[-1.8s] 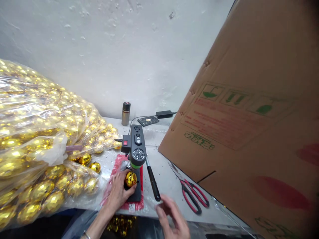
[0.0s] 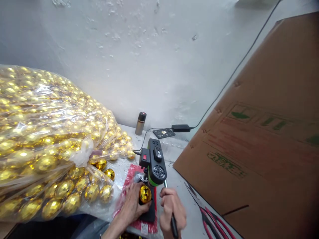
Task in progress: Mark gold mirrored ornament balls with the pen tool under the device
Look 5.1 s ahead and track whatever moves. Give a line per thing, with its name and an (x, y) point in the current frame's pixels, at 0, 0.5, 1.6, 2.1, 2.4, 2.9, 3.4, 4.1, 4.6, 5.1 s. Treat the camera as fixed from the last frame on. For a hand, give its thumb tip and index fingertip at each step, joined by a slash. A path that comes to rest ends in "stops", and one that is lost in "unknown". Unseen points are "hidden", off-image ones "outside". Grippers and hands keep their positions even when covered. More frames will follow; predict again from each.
gold mirrored ball: (145, 194) (137, 203) hidden hidden hidden hidden hidden hidden hidden hidden
gold mirrored ball: (110, 175) hidden (127, 176) (124, 178) (136, 191) (141, 192) (143, 194) stops
black-handled drill press lever: (173, 222) (173, 218) (173, 218) (174, 217) (178, 213) (179, 212) (180, 213) (171, 221) stops
left hand: (146, 202)/(145, 186) (118, 174)/(117, 169) (125, 172)/(128, 173) (131, 177)/(128, 173) (139, 198)/(138, 182) (144, 199)/(143, 193) (147, 199)/(144, 185) (148, 200)/(145, 188) stops
right hand: (168, 196)/(160, 206) (167, 194)/(160, 206) (168, 194)/(161, 206) (168, 193)/(160, 202) (170, 188)/(162, 199) (170, 186)/(163, 198) (169, 187)/(163, 198) (166, 199)/(159, 208) stops

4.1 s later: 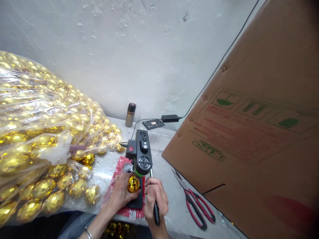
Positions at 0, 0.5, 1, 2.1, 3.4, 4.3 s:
black-handled drill press lever: (156, 208) (155, 209) (154, 208) (157, 204) (162, 201) (156, 210)
left hand: (137, 189)/(135, 178) (138, 189)/(135, 179) (137, 189)/(135, 178) (101, 165)/(105, 160) (134, 189)/(134, 173) (135, 191)/(135, 180)
right hand: (151, 188)/(145, 197) (150, 188)/(144, 197) (151, 187)/(144, 196) (153, 181)/(145, 193) (155, 176)/(147, 188) (152, 187)/(143, 195)

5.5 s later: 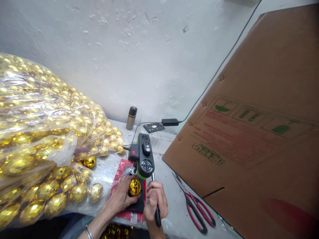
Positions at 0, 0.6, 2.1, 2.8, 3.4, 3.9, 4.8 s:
gold mirrored ball: (96, 193) (96, 193) (107, 175) (126, 187) (133, 186) stops
black-handled drill press lever: (157, 211) (148, 207) (162, 204) (167, 196) (165, 202) (158, 211) (157, 208)
left hand: (137, 194)/(137, 180) (136, 194)/(137, 180) (108, 176)/(107, 174) (128, 186)/(123, 179) (136, 192)/(134, 178) stops
right hand: (153, 190)/(146, 199) (148, 195)/(141, 199) (157, 182)/(148, 191) (159, 173)/(153, 188) (158, 179)/(150, 189) (154, 191)/(146, 199) (153, 190)/(145, 195)

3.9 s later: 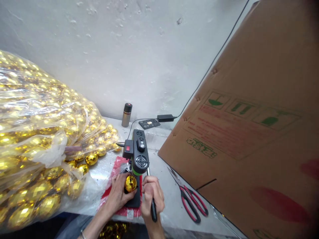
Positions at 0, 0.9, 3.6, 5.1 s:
black-handled drill press lever: (153, 206) (152, 203) (158, 200) (152, 207)
right hand: (149, 186)/(141, 195) (148, 185)/(140, 191) (152, 176)/(143, 186) (149, 187)/(141, 195)

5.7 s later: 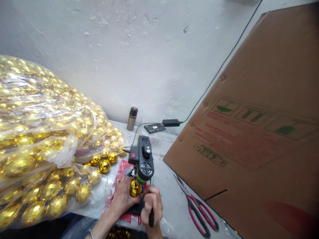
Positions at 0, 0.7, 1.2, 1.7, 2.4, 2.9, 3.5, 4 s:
gold mirrored ball: (135, 189) (134, 210) hidden hidden hidden hidden hidden hidden
gold mirrored ball: (105, 166) (105, 166) (110, 165) (126, 184) (132, 190) (129, 182) (133, 184) (132, 183)
black-handled drill press lever: (151, 214) (161, 208) (159, 209) (166, 203) (164, 208) stops
left hand: (139, 193)/(136, 183) (129, 210)/(127, 186) (112, 166)/(111, 158) (129, 183)/(126, 174) (135, 196)/(135, 181) (130, 183)/(130, 175) (135, 187)/(132, 176) (133, 186)/(131, 175)
right hand: (152, 195)/(144, 202) (157, 184)/(148, 194) (156, 188)/(147, 196) (159, 179)/(153, 194) stops

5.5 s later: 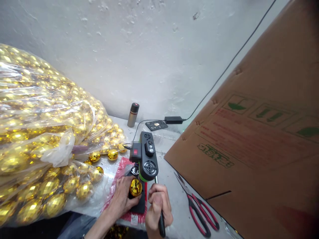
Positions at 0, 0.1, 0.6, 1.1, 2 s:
gold mirrored ball: (136, 187) (135, 188) (136, 188) (136, 186) (132, 204)
black-handled drill press lever: (161, 219) (161, 219) (160, 218) (160, 215) (168, 210)
left hand: (137, 194)/(137, 180) (137, 194)/(137, 180) (136, 194)/(137, 181) (136, 194)/(137, 181) (132, 214)/(132, 189)
right hand: (157, 195)/(147, 202) (157, 195)/(147, 202) (156, 195)/(147, 203) (156, 194)/(147, 202) (161, 183)/(152, 194)

